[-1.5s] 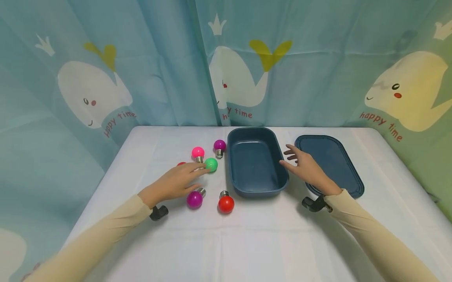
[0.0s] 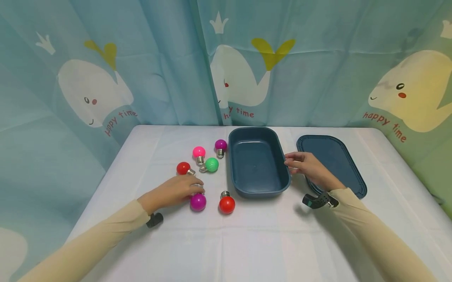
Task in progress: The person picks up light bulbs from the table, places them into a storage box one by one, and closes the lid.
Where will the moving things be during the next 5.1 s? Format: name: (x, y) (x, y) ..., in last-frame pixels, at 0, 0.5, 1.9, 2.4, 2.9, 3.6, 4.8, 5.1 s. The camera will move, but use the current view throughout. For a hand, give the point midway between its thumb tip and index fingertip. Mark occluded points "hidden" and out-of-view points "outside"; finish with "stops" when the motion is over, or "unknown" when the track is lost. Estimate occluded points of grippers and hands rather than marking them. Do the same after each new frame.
purple light bulb: (198, 201) (201, 201) (211, 161) (223, 142) (240, 131) (259, 131) (267, 148) (266, 147)
left hand: (198, 197) (196, 199) (203, 162) (215, 144) (232, 131) (252, 130) (261, 146) (260, 147)

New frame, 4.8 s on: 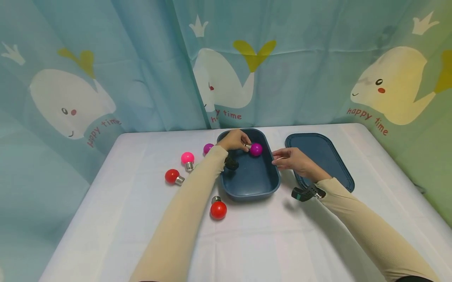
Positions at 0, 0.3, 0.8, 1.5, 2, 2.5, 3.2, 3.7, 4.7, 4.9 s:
red light bulb: (218, 209) (218, 209) (218, 209) (218, 209) (218, 209) (218, 209) (217, 208) (216, 207) (209, 194) (211, 185)
left hand: (249, 148) (249, 148) (248, 144) (238, 147) (222, 176) (213, 199) (217, 204) (213, 205) (205, 192) (206, 182)

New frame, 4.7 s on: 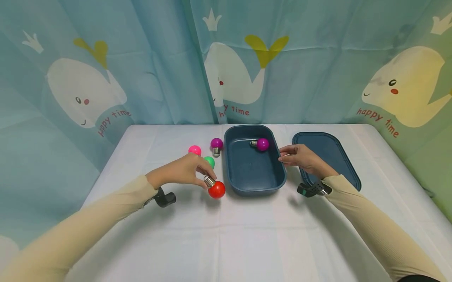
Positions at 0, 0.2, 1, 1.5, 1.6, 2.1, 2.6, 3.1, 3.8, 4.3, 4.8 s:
red light bulb: (216, 188) (219, 179) (254, 151) (263, 152) (264, 152) (265, 158) (263, 156) (263, 153) stops
left hand: (212, 185) (214, 176) (249, 147) (260, 147) (261, 148) (262, 153) (258, 152) (257, 152) (256, 150) (254, 144) (249, 135)

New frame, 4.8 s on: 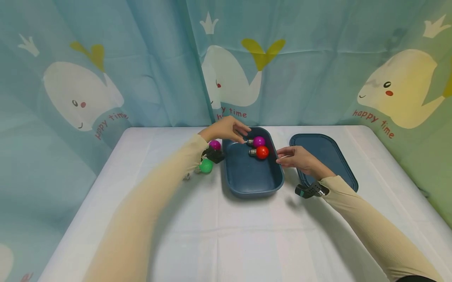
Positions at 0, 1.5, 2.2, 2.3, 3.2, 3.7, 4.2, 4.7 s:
red light bulb: (178, 171) (178, 171) (178, 171) (178, 171) (177, 171) (177, 170) (174, 168) (167, 158)
left hand: (247, 137) (177, 147) (169, 160) (170, 162) (176, 170) (178, 171) (174, 168) (168, 158)

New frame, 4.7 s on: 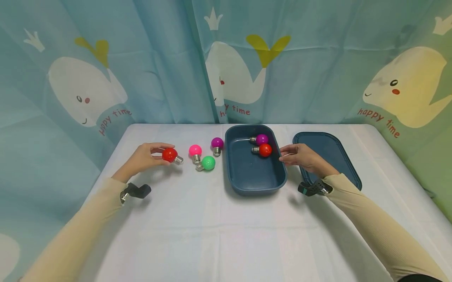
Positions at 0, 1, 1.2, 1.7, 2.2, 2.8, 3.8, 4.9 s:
red light bulb: (171, 155) (190, 129) (199, 124) (225, 120) (248, 130) (261, 143) (265, 155) (269, 163)
left hand: (171, 155) (190, 128) (199, 125) (226, 121) (250, 130) (263, 143) (268, 156) (270, 164)

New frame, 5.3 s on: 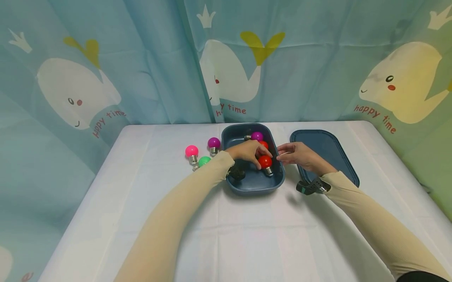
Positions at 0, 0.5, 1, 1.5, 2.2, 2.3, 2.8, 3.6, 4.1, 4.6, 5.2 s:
left hand: (267, 163) (265, 158) (260, 151) (241, 142) (205, 141) (201, 143) (193, 157) (199, 166) (201, 169) (200, 169) (197, 165)

